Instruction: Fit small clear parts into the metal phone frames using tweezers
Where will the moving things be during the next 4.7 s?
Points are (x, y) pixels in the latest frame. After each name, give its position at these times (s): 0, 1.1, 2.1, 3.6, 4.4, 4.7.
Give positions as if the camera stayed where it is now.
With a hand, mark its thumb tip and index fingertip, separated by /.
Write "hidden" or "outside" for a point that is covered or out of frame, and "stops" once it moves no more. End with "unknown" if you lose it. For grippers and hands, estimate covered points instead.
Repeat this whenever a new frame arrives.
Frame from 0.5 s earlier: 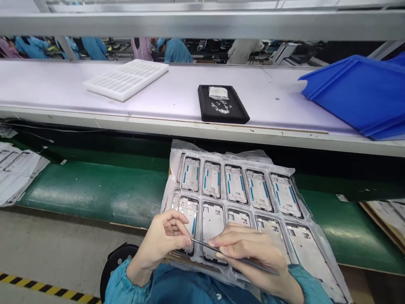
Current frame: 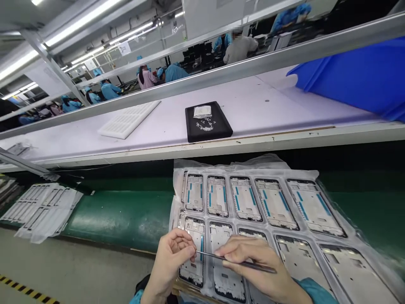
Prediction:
metal tweezers: (237, 262) (217, 228) (207, 226) (205, 228) (210, 227) (206, 228)
small clear part: (196, 252) (202, 225) (192, 222) (194, 225) stops
left hand: (196, 247)/(190, 243) (187, 230)/(187, 219) (187, 231)/(190, 221) (188, 234)/(189, 222) stops
right hand: (222, 263)/(228, 272) (206, 228)/(210, 232) (202, 226)/(204, 231) (200, 228)/(199, 232) (203, 226)/(203, 229) (202, 228)/(201, 233)

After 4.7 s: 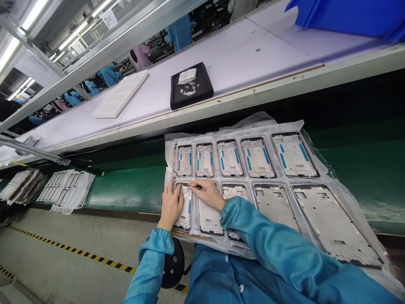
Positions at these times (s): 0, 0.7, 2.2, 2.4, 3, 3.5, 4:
metal tweezers: (194, 187) (192, 188) (194, 190) (194, 193) (197, 190) (198, 182) (197, 178)
right hand: (190, 187)/(189, 191) (189, 188)/(187, 192) (190, 191)/(189, 194) (191, 192)/(190, 197) (190, 190)/(191, 192) (191, 182)/(193, 186) (189, 178)/(194, 182)

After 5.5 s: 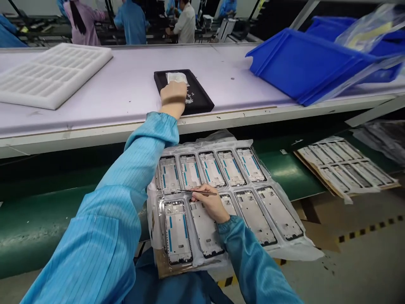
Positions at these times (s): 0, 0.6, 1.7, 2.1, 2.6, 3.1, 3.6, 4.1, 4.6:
metal tweezers: (201, 192) (198, 188) (203, 190) (400, 263) outside outside (382, 295) (396, 290) (391, 286)
small clear part: hidden hidden (191, 99) (293, 247) (333, 282) (317, 265) (304, 252) (320, 250) (316, 252)
right hand: (193, 193)/(198, 194) (195, 190)/(196, 189) (202, 193)/(200, 191) (350, 259)/outside (392, 288)/outside outside (364, 291)/outside outside (392, 285)/outside

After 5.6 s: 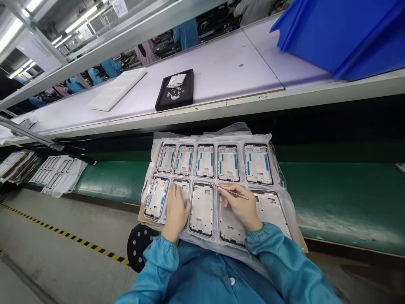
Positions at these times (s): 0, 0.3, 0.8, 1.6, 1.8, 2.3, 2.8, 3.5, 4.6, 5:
metal tweezers: (232, 192) (231, 194) (225, 189) (192, 184) (191, 186) (190, 186) (192, 186) (205, 171) outside outside
small clear part: (213, 185) (214, 186) (207, 182) (180, 182) (179, 183) (178, 183) hidden hidden hidden hidden
left hand: (185, 201)/(181, 187) (172, 205)/(176, 186) (168, 203)/(174, 189) (172, 193)/(178, 184) (172, 194)/(179, 185) (172, 196)/(179, 184) (171, 195)/(178, 184) (168, 178)/(175, 167) (186, 80)/(181, 79) (177, 66)/(174, 67)
right hand: (218, 189)/(220, 193) (218, 189)/(220, 194) (210, 185)/(214, 190) (184, 185)/(188, 188) (184, 186)/(187, 189) (185, 187)/(186, 191) (187, 186)/(188, 191) (199, 169)/(201, 174) (404, 297)/(397, 294) outside

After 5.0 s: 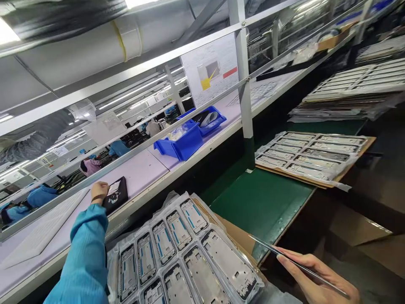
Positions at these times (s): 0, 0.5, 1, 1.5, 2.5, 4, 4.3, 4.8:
metal tweezers: (299, 266) (170, 277) outside outside (181, 250) (179, 266) stops
metal phone frame: (179, 287) (179, 287) (179, 287) (179, 287) outside outside stops
small clear part: hidden outside outside outside (170, 258) (168, 275) stops
left hand: (112, 186)/(109, 187) outside outside outside outside/(176, 293) (167, 298)/(166, 280) (166, 301)/(169, 283) outside/(169, 283)
right hand: (279, 260)/(281, 259) (162, 290)/(164, 283) outside outside (172, 254)/(178, 255) (172, 273)/(177, 276) stops

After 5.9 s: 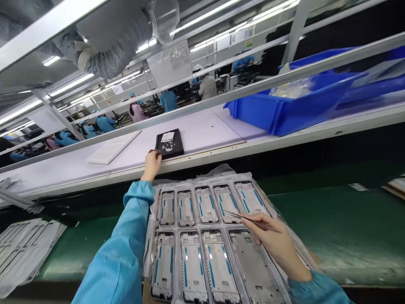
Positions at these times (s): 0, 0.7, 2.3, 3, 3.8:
metal tweezers: (252, 221) (282, 286) outside (139, 265) (220, 269)
small clear part: hidden hidden (157, 163) (130, 239) (181, 254)
left hand: (160, 156)/(163, 155) (165, 145)/(168, 148) (154, 161)/(159, 164) (128, 237)/(134, 242) (182, 258)/(184, 263)
right hand: (242, 221)/(244, 225) (258, 272)/(269, 278) (245, 291)/(251, 294) (139, 259)/(125, 258) (207, 268)/(203, 270)

